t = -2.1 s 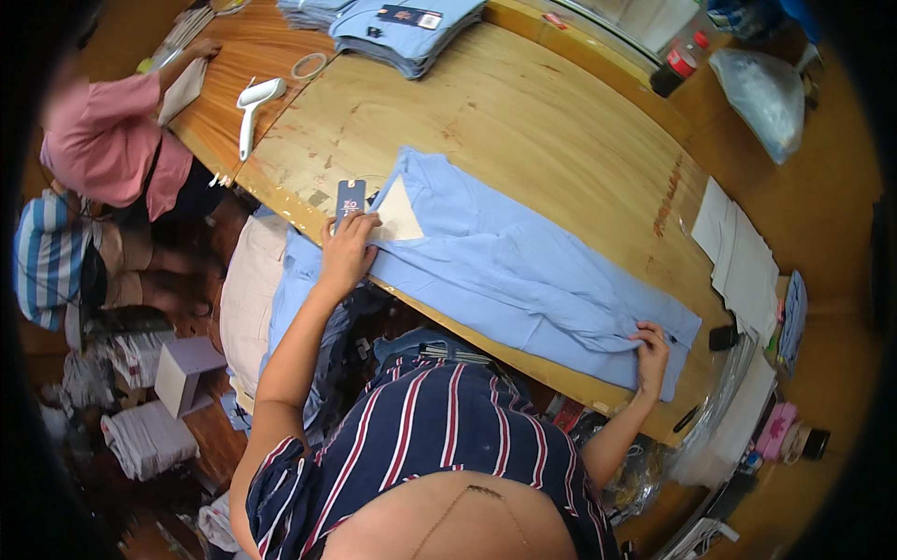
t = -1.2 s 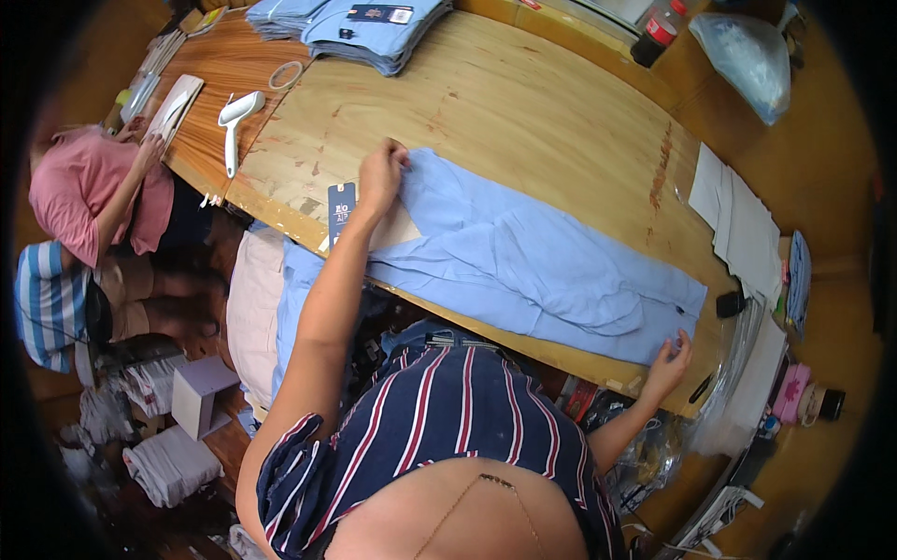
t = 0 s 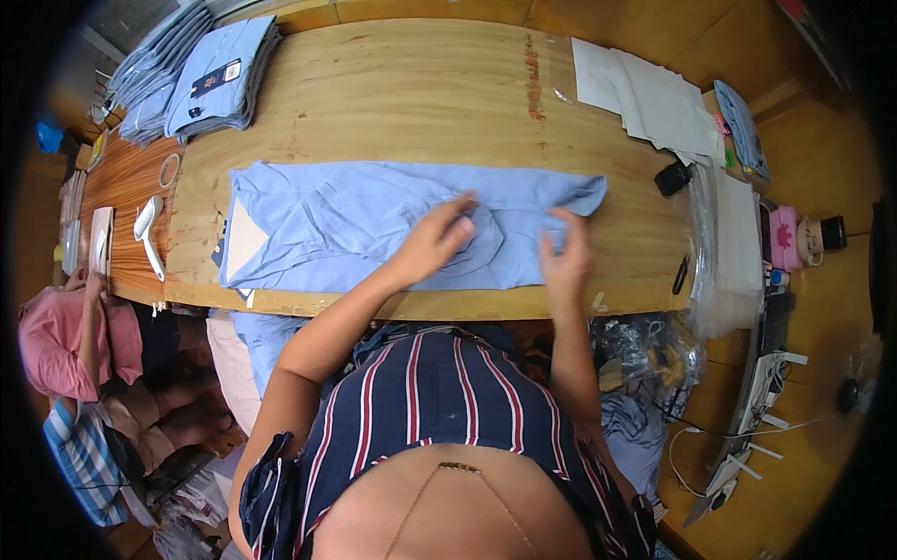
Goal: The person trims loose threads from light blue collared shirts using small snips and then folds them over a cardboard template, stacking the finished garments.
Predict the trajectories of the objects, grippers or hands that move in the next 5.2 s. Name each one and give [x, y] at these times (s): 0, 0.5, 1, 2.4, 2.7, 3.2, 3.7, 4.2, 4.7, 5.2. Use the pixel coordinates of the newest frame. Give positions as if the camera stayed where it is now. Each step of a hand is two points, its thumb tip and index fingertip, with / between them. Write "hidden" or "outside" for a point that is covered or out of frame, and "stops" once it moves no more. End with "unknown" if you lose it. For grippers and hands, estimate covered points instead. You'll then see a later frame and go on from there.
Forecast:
light blue shirt with hang tag: [406, 227] [379, 226] [380, 225] [368, 220] [356, 228] [388, 241] [423, 239] [417, 212] [407, 209] [403, 207]
left hand: [473, 231]/[467, 189] [450, 225]/[453, 190] [493, 171]/[490, 154] [516, 266]/[518, 236] [509, 237]/[506, 221] [311, 292]/[308, 285] [351, 181]/[340, 182] [333, 150]/[325, 144] [468, 301]/[470, 286] [435, 308]/[447, 286]
right hand: [545, 236]/[554, 213] [521, 280]/[515, 259] [548, 203]/[541, 193] [526, 191]/[483, 174] [558, 203]/[535, 188] [360, 164]/[368, 163] [454, 150]/[458, 155] [445, 116]/[454, 111] [490, 273]/[489, 269] [488, 272]/[492, 271]

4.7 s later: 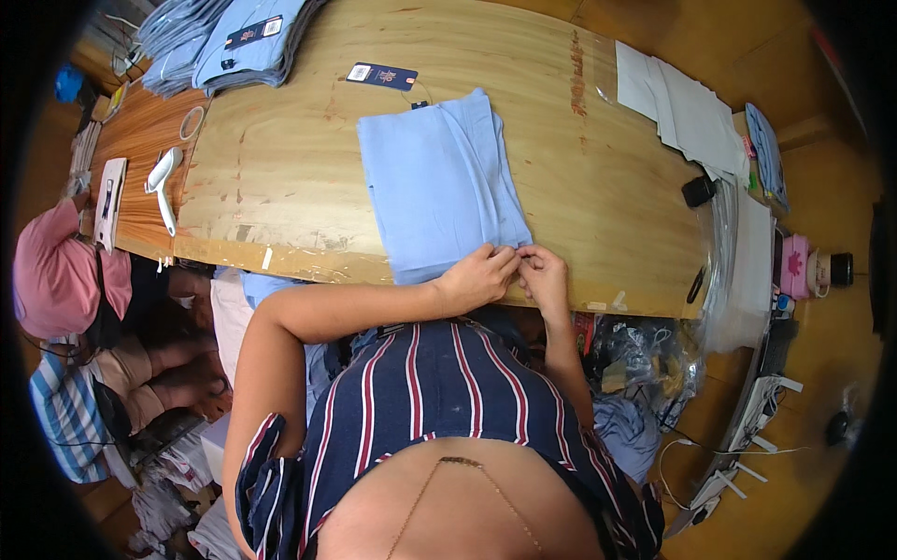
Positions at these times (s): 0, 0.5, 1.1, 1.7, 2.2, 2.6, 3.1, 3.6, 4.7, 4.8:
light blue shirt with hang tag: [442, 185] [438, 182] [442, 189] [495, 110] [491, 195] [511, 211] [504, 219] [784, 169] [774, 152] [774, 152]
left hand: [494, 283]/[497, 269] [461, 287]/[476, 266] [388, 131]/[365, 127] [393, 135]/[416, 119] [439, 291]/[450, 276] [483, 176]/[499, 152] [444, 192]/[435, 169] [657, 191]/[645, 166] [542, 192]/[548, 175] [551, 197]/[561, 182]
right hand: [516, 259]/[516, 254] [515, 257]/[519, 256] [465, 123]/[488, 104] [569, 159]/[570, 135] [526, 299]/[519, 288] [534, 262]/[541, 245] [564, 254]/[560, 241] [786, 223]/[789, 211] [670, 408]/[683, 407] [571, 473]/[579, 476]

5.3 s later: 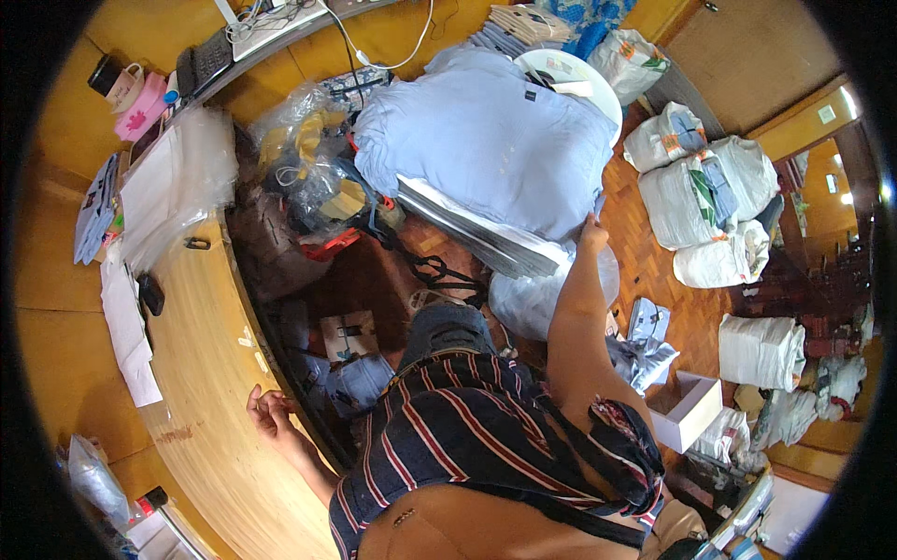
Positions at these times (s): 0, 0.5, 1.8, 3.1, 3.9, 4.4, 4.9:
light blue shirt with hang tag: [491, 151] [487, 129] [301, 553] [274, 476] [278, 491] [282, 490] [279, 480]
small black thread snips: [198, 244] [198, 244] hidden [181, 250] [300, 532] [273, 498] [253, 500]
left hand: [270, 396]/[260, 385] [304, 345]/[284, 329] outside [314, 527]/[313, 527] [315, 533]/[317, 532] [364, 526]/[362, 527] [318, 525]/[315, 528]
right hand: [590, 215]/[590, 224] [466, 163]/[462, 166] [101, 302]/[98, 307] [202, 221]/[203, 210] [309, 508]/[299, 505] [279, 454]/[271, 457] [259, 469]/[253, 466]

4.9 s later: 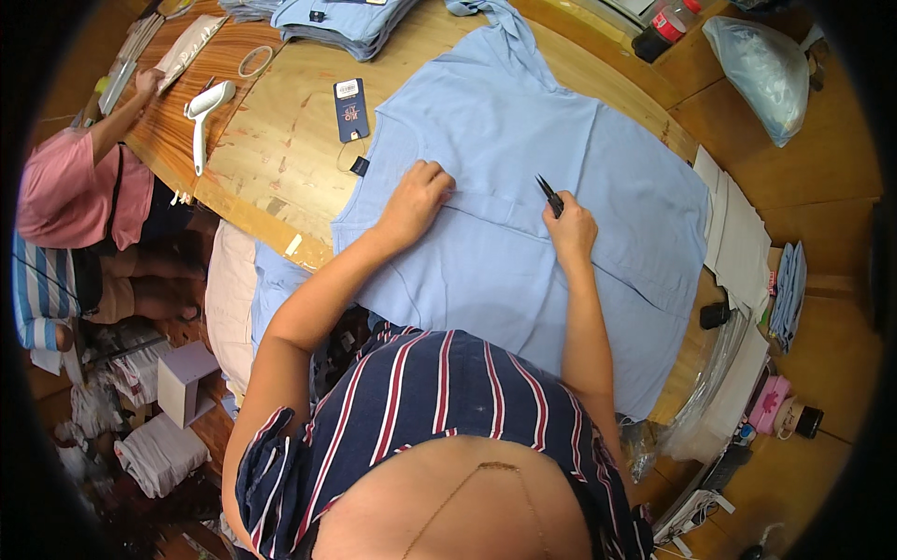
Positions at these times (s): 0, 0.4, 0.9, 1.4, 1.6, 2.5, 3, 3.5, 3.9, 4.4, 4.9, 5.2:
small black thread snips: [551, 196] [547, 198] [499, 184] [474, 209] [468, 207] [502, 198] [463, 252] [463, 253] [459, 253] [470, 235] [475, 216] [472, 215]
left hand: [447, 197]/[449, 190] [463, 234]/[457, 215] [456, 196]/[454, 186] [452, 175]/[446, 182] [454, 171]/[448, 174] [428, 168]/[442, 155] [421, 191]/[438, 177] [432, 184]/[436, 177] [435, 189]/[438, 178] [430, 199]/[442, 186] [441, 199]/[448, 190] [435, 198]/[438, 190]
right hand: [550, 206]/[557, 203] [547, 209]/[557, 202] [497, 192]/[496, 197] [474, 220]/[484, 206] [470, 219]/[479, 206] [491, 203]/[498, 194] [483, 247]/[479, 234] [464, 263]/[469, 235] [456, 265]/[462, 238] [459, 242]/[469, 227] [458, 221]/[475, 219] [456, 221]/[473, 214]

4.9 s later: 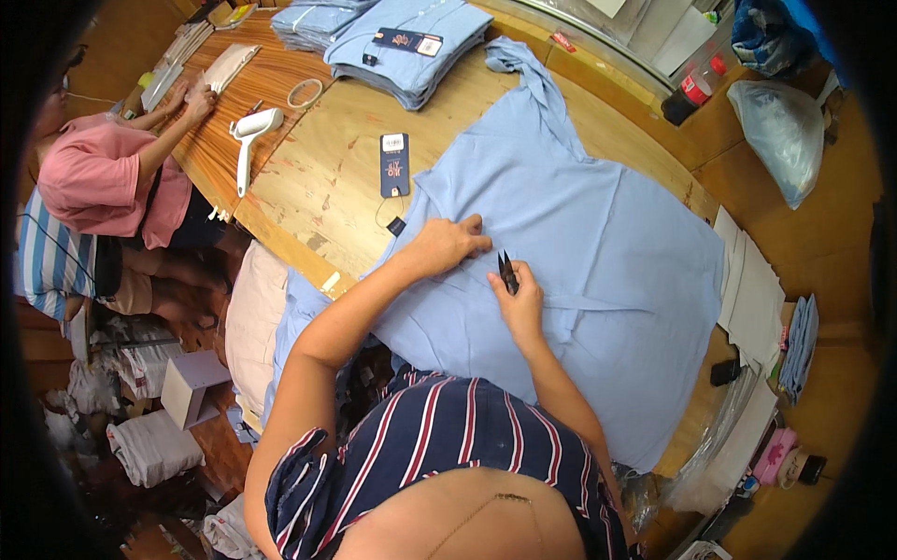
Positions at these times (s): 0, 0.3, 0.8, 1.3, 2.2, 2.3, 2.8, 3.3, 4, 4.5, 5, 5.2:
light blue shirt with hang tag: [554, 277] [554, 277] [550, 279] [551, 281] [546, 280] [544, 282] [536, 277] [530, 265] [754, 162] [586, 216] [567, 272] [562, 298]
small black thread snips: [507, 273] [505, 271] [493, 277] [527, 278] [691, 439] stops
left hand: [477, 253]/[484, 245] [472, 252]/[475, 245] [463, 267]/[468, 262] [442, 297]/[446, 293] [487, 288]/[489, 250] [469, 270]/[470, 233] [456, 177]/[451, 156] [474, 156]/[451, 142] unknown
right hand: [491, 276]/[506, 274] [489, 275]/[505, 270] [488, 288]/[497, 273] [525, 282]/[535, 266] [668, 355]/[683, 344] [661, 356]/[677, 345] [695, 342]/[702, 344] [690, 289]/[704, 283] unknown

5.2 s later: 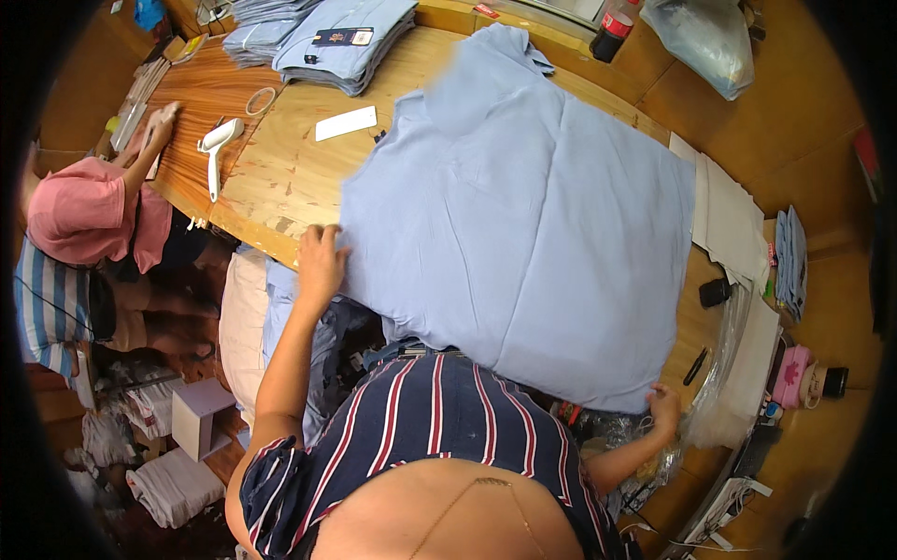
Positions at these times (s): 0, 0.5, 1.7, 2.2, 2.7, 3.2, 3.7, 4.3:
light blue shirt with hang tag: [521, 238] [508, 225] stops
beige cardboard template sheet: hidden hidden [723, 224] [723, 224] [723, 224] [723, 210] [419, 203] [432, 211]
left hand: [350, 250]/[347, 226] [356, 205]/[345, 178] [321, 188]/[303, 162] [382, 250]/[376, 218] [444, 251]/[450, 218] [376, 265]/[366, 238] [287, 211]/[320, 193] [397, 245]/[382, 214]
right hand: [650, 390]/[657, 373] [632, 340]/[646, 328] [728, 376]/[740, 383] [723, 377]/[733, 378] [700, 240]/[716, 237] [742, 233]/[740, 223] [515, 165]/[514, 151] [497, 175]/[492, 167]

